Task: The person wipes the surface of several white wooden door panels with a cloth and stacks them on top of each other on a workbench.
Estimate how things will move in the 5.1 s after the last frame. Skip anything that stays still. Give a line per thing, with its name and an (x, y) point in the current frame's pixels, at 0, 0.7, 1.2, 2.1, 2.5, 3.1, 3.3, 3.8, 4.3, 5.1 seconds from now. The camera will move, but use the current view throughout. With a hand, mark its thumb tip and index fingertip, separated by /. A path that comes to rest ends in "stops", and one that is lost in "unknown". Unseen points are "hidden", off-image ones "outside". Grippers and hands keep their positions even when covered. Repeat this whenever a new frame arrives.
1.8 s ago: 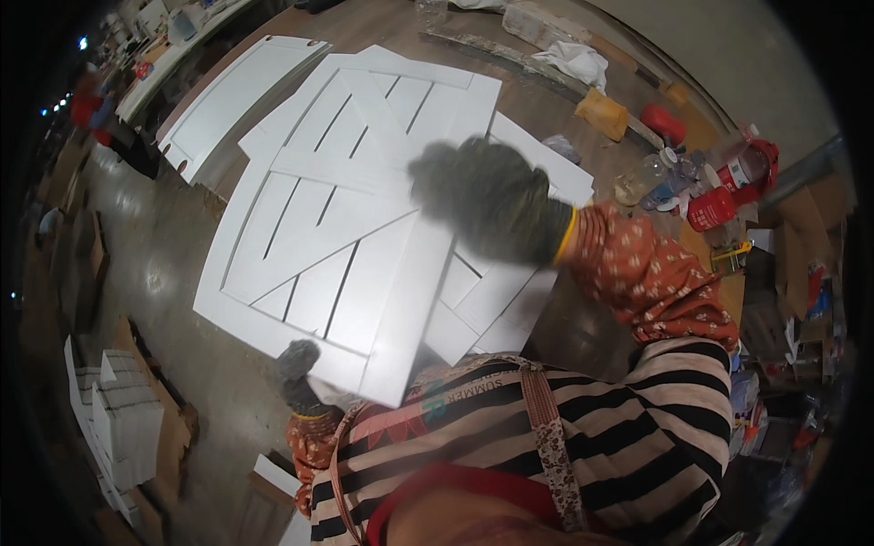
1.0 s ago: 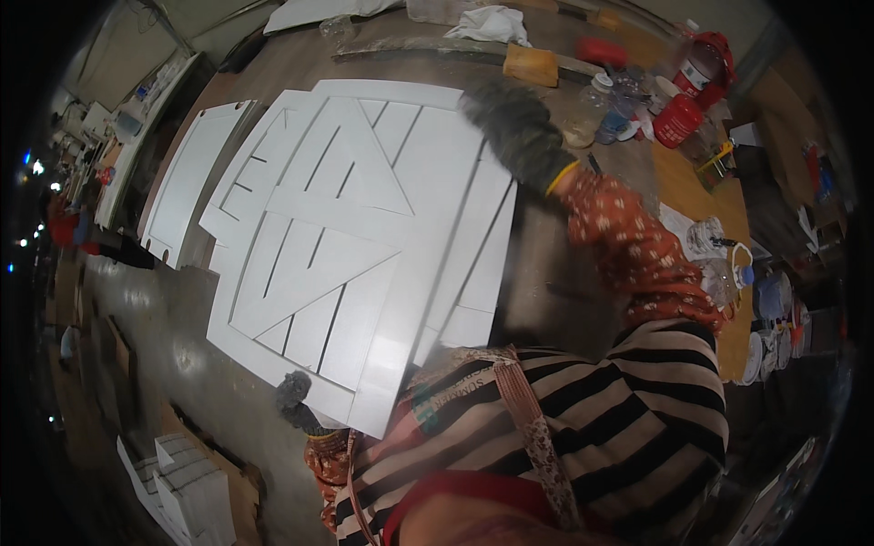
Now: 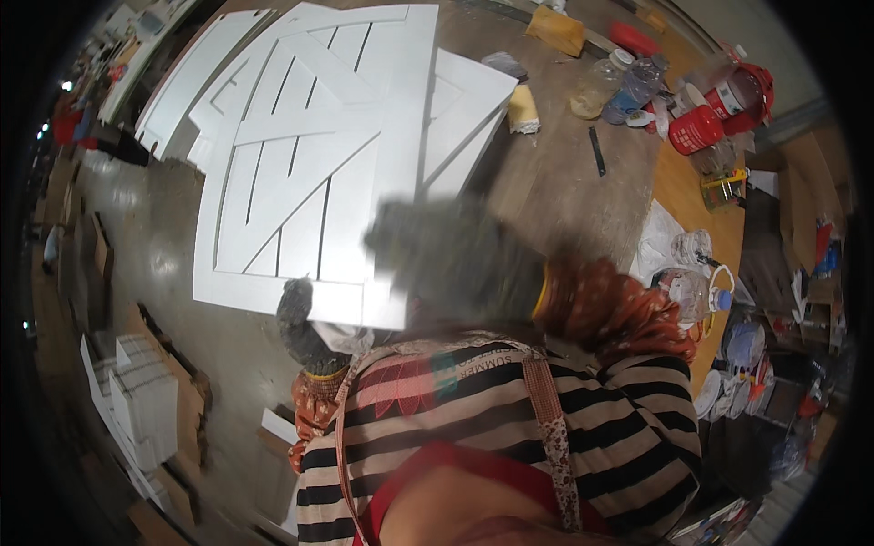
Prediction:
white grooved door panel: (307, 136) (312, 140) (311, 131) (313, 124) (310, 129) (310, 129) (306, 129) (307, 136) (315, 135) (294, 116)
white wiping cloth: (341, 337) (382, 345) (338, 341) (353, 336) (348, 335) (361, 333) (389, 320) (399, 328) (410, 317) (370, 294)
gray sanding sponge: hidden (439, 185) (420, 71) (502, 137) (480, 139) (538, 148) (552, 135) (473, 123) (466, 153) (362, 204)
left hand: (315, 316)/(301, 282) (324, 303)/(339, 275) (276, 316)/(280, 300) (313, 314)/(295, 298) (296, 311)/(285, 293) (346, 303)/(316, 281) (364, 298)/(340, 275) (395, 299)/(368, 270) (383, 294)/(367, 266) (345, 258)/(334, 225)
right hand: (388, 250)/(383, 223) (439, 232)/(420, 206) (421, 78)/(404, 57) (500, 172)/(478, 131) (478, 174)/(458, 139) (544, 152)/(517, 127) (562, 148)/(533, 127) (485, 159)/(469, 138) (468, 191)/(453, 154) (381, 193)/(371, 175)

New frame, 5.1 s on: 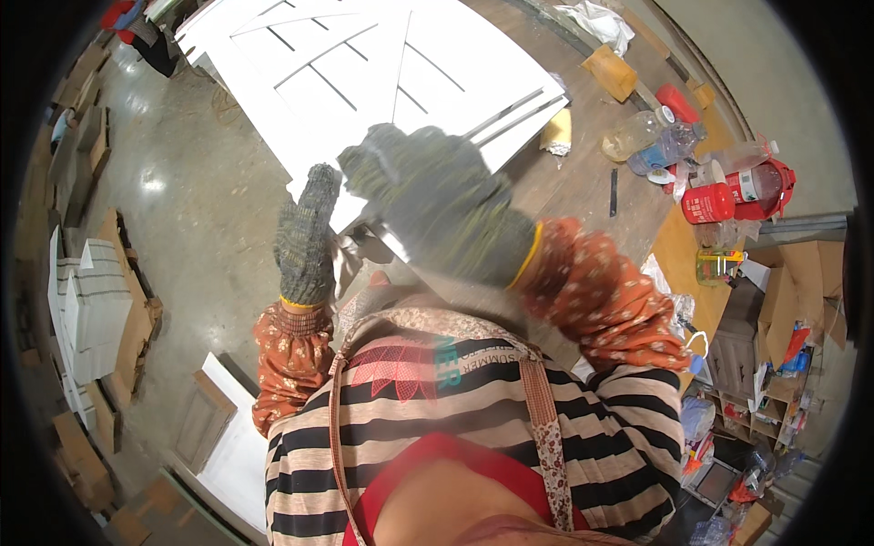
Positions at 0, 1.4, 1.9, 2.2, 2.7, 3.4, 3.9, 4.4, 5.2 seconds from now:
white grooved door panel: (335, 55) (348, 41) (344, 42) (352, 37) (358, 49) (348, 34) (382, 50) stops
white wiping cloth: (344, 259) (345, 260) (340, 262) (239, 227) (259, 90) (267, 91) (392, 18) (417, 14) (447, 42)
gray sanding sponge: (369, 161) (516, 90) (514, 87) (507, 77) (524, 61) (519, 81) (584, 202) (574, 160) (507, 95)
left hand: (331, 215)/(332, 176) (338, 215)/(327, 177) (345, 216)/(331, 177) (226, 198)/(215, 175) (345, 140)/(365, 83) (310, 178)/(355, 133) (410, 34)/(448, 15) (435, 34)/(461, 41) (489, 60)/(509, 55)
right hand: (391, 156)/(388, 135) (481, 110)/(489, 92) (515, 100)/(518, 66) (499, 98)/(487, 69) (523, 78)/(524, 53) (532, 94)/(537, 69) (575, 197)/(594, 190) (555, 178)/(575, 155) (494, 115)/(502, 95)

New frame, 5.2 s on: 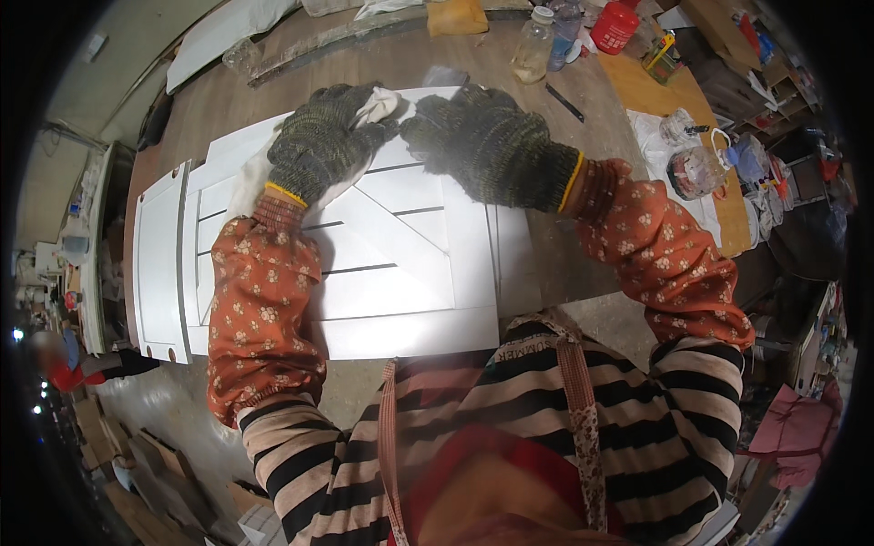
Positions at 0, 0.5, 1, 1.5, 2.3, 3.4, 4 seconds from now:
white wiping cloth: (335, 150) (324, 151) (325, 138) (313, 139) (311, 147) (314, 143) (324, 146)
gray sanding sponge: (426, 136) (487, 82) (465, 99) (437, 70) (450, 94) (529, 219) (460, 152)
left hand: (378, 126)/(384, 104) (379, 132)/(382, 107) (385, 126)/(386, 101) (375, 115)/(366, 92) (383, 111)/(374, 93) (383, 120)/(375, 82) (388, 120)/(381, 88)
right hand: (437, 161)/(424, 140) (483, 92)/(471, 71) (463, 115)/(455, 92) (437, 91)/(419, 71) (439, 111)/(443, 82) (530, 244)/(524, 200) (485, 184)/(453, 162)

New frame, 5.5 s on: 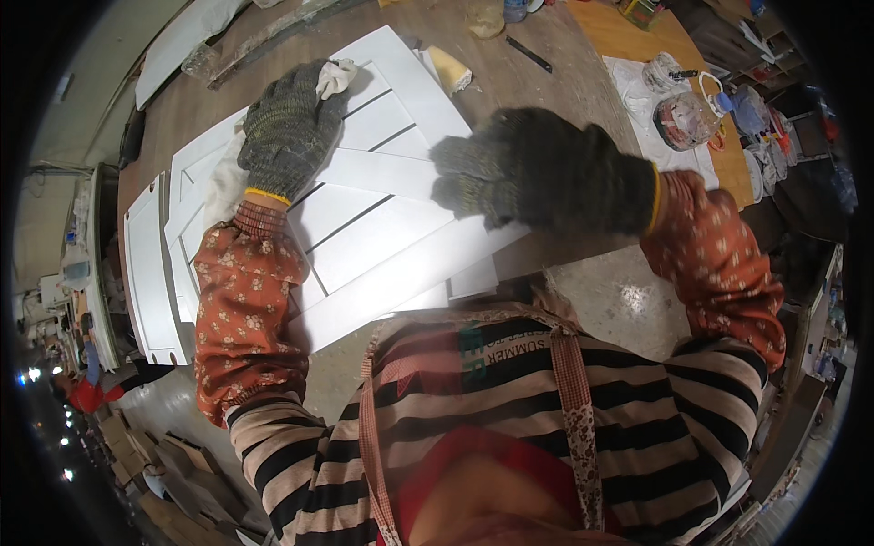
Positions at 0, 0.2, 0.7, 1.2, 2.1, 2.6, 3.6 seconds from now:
white grooved door panel: (300, 194) (299, 190) (295, 191) (303, 189) (301, 171) (286, 163) (282, 179)
white wiping cloth: (280, 134) (284, 124) (279, 126) (280, 124) (272, 96) (264, 86) (264, 100)
gray sanding sponge: (460, 177) (425, 137) (446, 161) (460, 229) (561, 216) (520, 213) (560, 203)
left hand: (339, 88)/(329, 68) (342, 85)/(330, 63) (340, 86)/(323, 65) (346, 83)/(318, 60) (328, 71)/(298, 44) (328, 65)/(290, 41) (326, 69)/(288, 49)
right hand: (471, 189)/(448, 169) (456, 175)/(433, 153) (468, 218)/(447, 158) (447, 260)/(444, 222) (529, 236)/(540, 204) (511, 232)/(545, 184) (524, 220)/(550, 187)

